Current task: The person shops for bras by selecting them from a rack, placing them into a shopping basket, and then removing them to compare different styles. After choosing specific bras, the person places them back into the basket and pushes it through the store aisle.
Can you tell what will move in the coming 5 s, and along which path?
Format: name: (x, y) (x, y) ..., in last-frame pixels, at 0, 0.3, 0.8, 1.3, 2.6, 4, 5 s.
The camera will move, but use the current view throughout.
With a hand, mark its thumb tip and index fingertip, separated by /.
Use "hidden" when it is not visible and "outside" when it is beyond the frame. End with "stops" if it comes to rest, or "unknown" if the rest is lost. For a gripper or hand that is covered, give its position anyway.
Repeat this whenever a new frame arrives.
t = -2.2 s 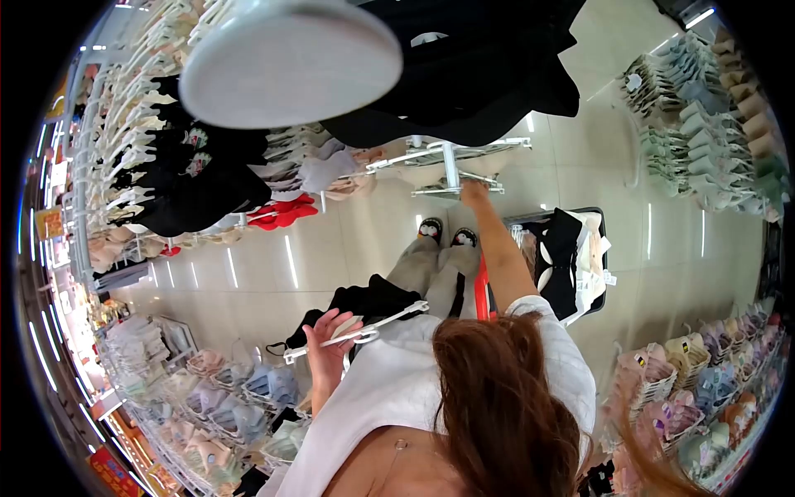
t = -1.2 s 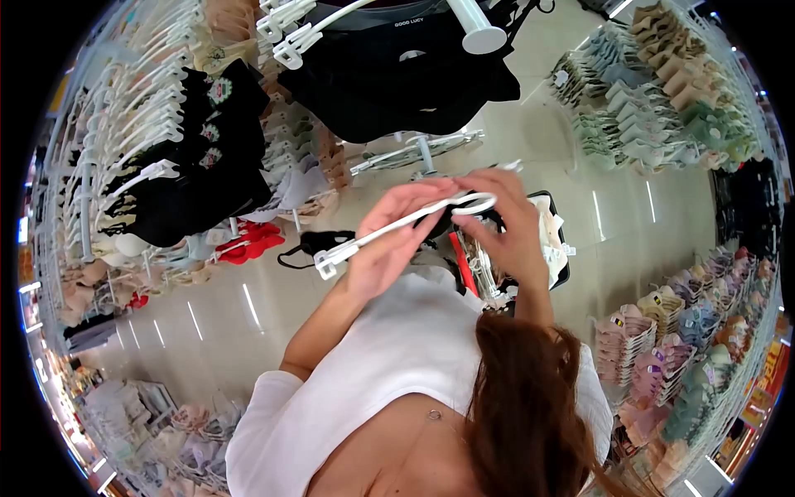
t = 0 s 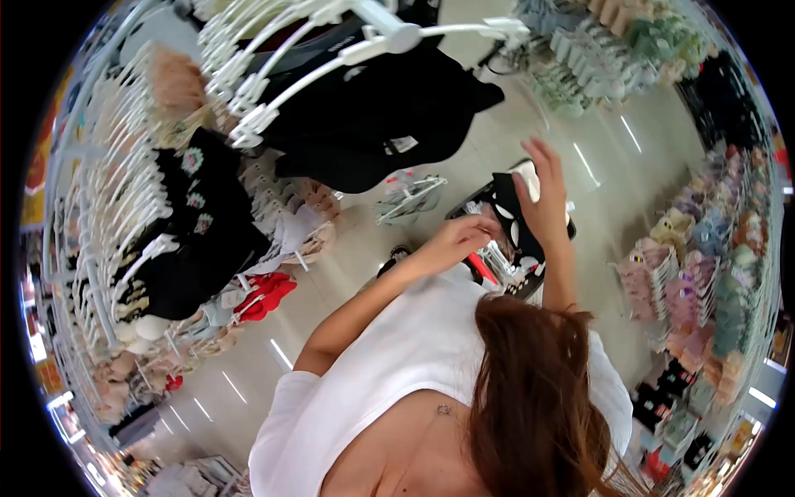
black shopping basket with red handle: (509, 236) (514, 232) (511, 243) (465, 282) (360, 350) (354, 358) (328, 380)
black lace bra on white hanger: (512, 214) (512, 214) (512, 214) (512, 214) (512, 214) (408, 296) (273, 340)
left hand: (489, 237)/(500, 228) (483, 284)/(489, 276) (473, 289)/(472, 281) (410, 313)/(409, 308) (314, 395)/(318, 393) (316, 395)/(317, 393) (231, 432)/(251, 429)
right hand: (517, 176)/(529, 141) (486, 298)/(500, 283) (483, 302)/(487, 304) (415, 330)/(422, 330) (350, 364)/(359, 350) (365, 358)/(371, 351) (277, 452)/(271, 447)

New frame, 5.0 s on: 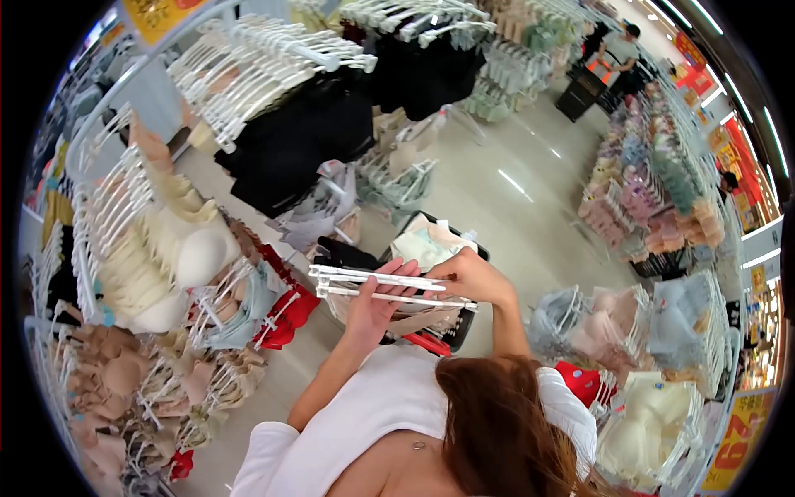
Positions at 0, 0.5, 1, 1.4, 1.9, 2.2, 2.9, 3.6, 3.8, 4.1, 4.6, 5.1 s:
black lace bra on white hanger: (354, 263) (363, 244) (404, 184) (335, 142) (319, 166) stops
lavender bra on white hanger: (391, 292) (351, 299) (321, 337) (326, 330) (325, 327) (317, 317) (367, 210) (343, 228) (335, 234) (340, 225) stops
beige-pink bra on white hanger: (404, 318) (368, 326) (327, 361) (331, 367) (334, 359) (338, 347) (332, 353) (338, 347) (339, 341) (343, 331) (337, 254) (400, 260)
left hand: (372, 273)/(400, 259) (315, 292)/(333, 268) (289, 343)/(297, 314) (300, 363)/(308, 339) (286, 339)/(302, 333) (297, 327)/(311, 318) (285, 344)/(293, 328) (292, 338)/(308, 325) (307, 332)/(340, 325) (290, 311)/(328, 307) (327, 253)/(344, 246) (356, 299)/(371, 292)
right hand: (437, 287)/(427, 285) (411, 187)/(406, 185) (428, 117)/(419, 109) (339, 65)/(338, 60) (345, 228)/(319, 226) (373, 309)/(344, 306) (374, 187)/(376, 184) (346, 193)/(351, 186) (345, 195)/(349, 188) (392, 246)/(391, 228) (411, 276)/(419, 254) (397, 215)/(398, 210)

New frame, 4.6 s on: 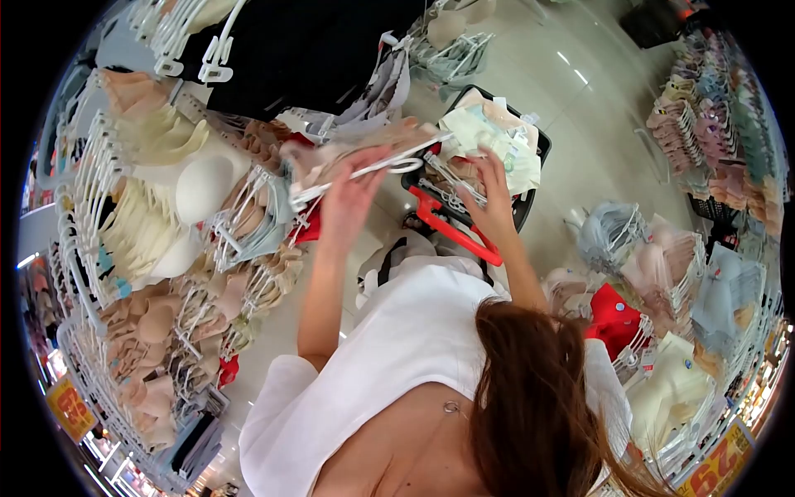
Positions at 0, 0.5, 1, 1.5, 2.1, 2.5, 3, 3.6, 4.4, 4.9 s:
black shopping basket with red handle: (478, 168) (478, 168) (478, 168) (478, 168) (478, 168) (478, 168) (481, 161) (480, 163) (443, 215) (414, 245)
beige-pink bra on white hanger: (366, 152) (448, 153) (440, 86) (402, 117) (391, 130) stops
left hand: (347, 163)/(371, 150) (391, 211)/(410, 200) (365, 338)/(372, 336) (415, 369)/(416, 370) (383, 329)/(379, 327) (367, 288)/(367, 275) (392, 226)/(391, 214) (455, 235)/(460, 221) (381, 299)/(393, 286) (354, 337)/(357, 325)
right hand: (462, 186)/(473, 159) (445, 104)/(446, 96) (429, 99)/(424, 96) (391, 120)/(390, 114) (452, 150)/(448, 136) (498, 219)/(496, 214) (464, 240)/(474, 228) (463, 242)/(470, 235) (394, 301)/(402, 294) (363, 334)/(371, 329)

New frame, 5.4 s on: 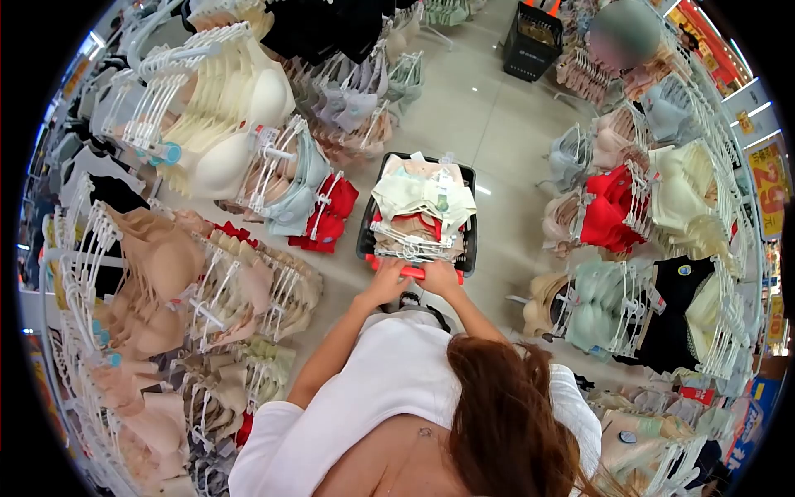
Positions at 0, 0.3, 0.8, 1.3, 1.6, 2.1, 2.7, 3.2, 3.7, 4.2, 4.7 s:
left hand: (408, 279)/(408, 261) (356, 323)/(370, 306) outside (253, 492)/outside (266, 490)/outside (257, 483)/outside outside outside outside outside outside

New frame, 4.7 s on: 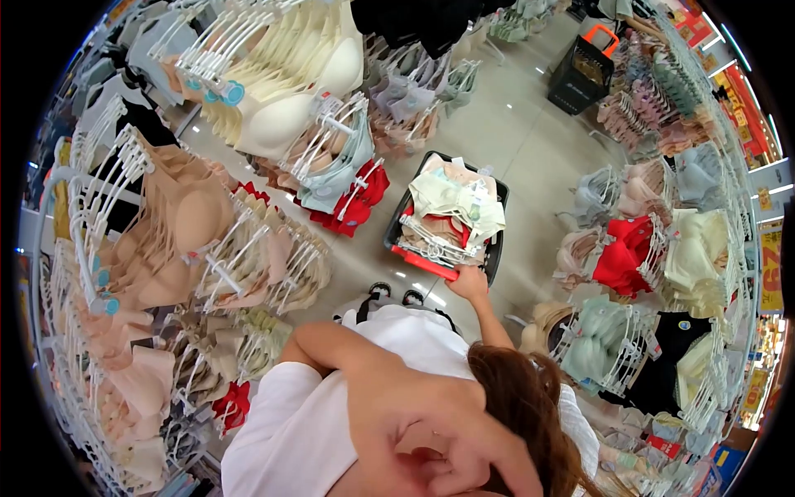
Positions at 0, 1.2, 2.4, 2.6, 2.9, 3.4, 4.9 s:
black shopping basket with red handle: (447, 219) (448, 218) (451, 216) (458, 215) (457, 207) (461, 192) (465, 176)
left hand: outside outside/(516, 491) (388, 418)/(445, 431) (439, 242)/(460, 199) (368, 206)/(374, 212) (328, 228)/(335, 229) (379, 212)/(377, 211)
right hand: (448, 280)/(454, 274) (448, 281)/(455, 275) (450, 278)/(456, 274) (451, 274)/(457, 271) (454, 265)/(462, 261) (465, 241)/(475, 237) (459, 212)/(460, 201)

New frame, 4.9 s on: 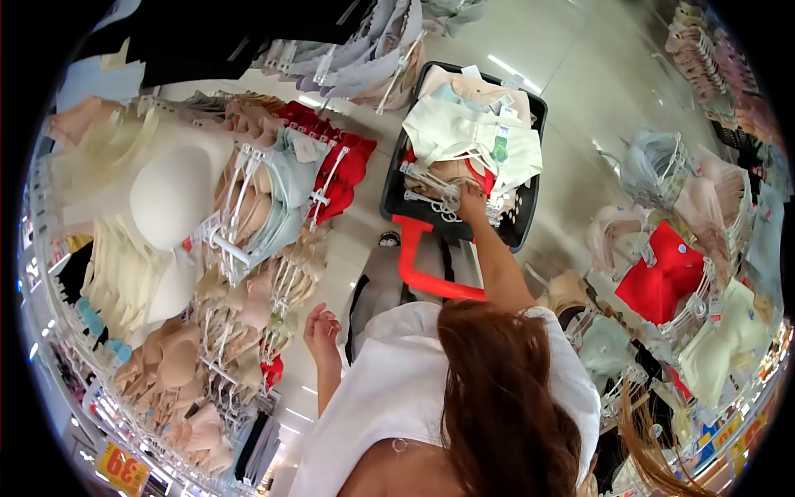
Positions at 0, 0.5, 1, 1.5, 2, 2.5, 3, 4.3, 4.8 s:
cream bra on white hanger: (472, 139) (479, 132) (358, 181) (321, 259) (174, 261) (190, 259) stops
pale blue-green bra on white hanger: hidden (469, 148) (426, 271) (306, 373) (293, 349) (281, 331) (336, 247) (293, 219) (293, 219)
red bra on white hanger: (476, 178) (461, 162) (399, 287) (300, 383) (291, 377) (277, 364) (284, 326) (305, 300) (341, 243)
left hand: (322, 316)/(323, 304) (305, 297)/(308, 285) (313, 357)/(375, 291) (248, 486)/(226, 414) (230, 445)/(216, 400) (218, 416)/(212, 373) (230, 365)/(241, 336) (259, 332)/(286, 316) (326, 339)/(320, 323)
right hand: (459, 202)/(461, 185) (483, 174)/(485, 160) (452, 342)/(445, 312) (211, 425)/(199, 401) (62, 355)/(59, 338) (235, 422)/(210, 408) (281, 286)/(285, 272) (343, 322)/(318, 309) (329, 253)/(320, 255)

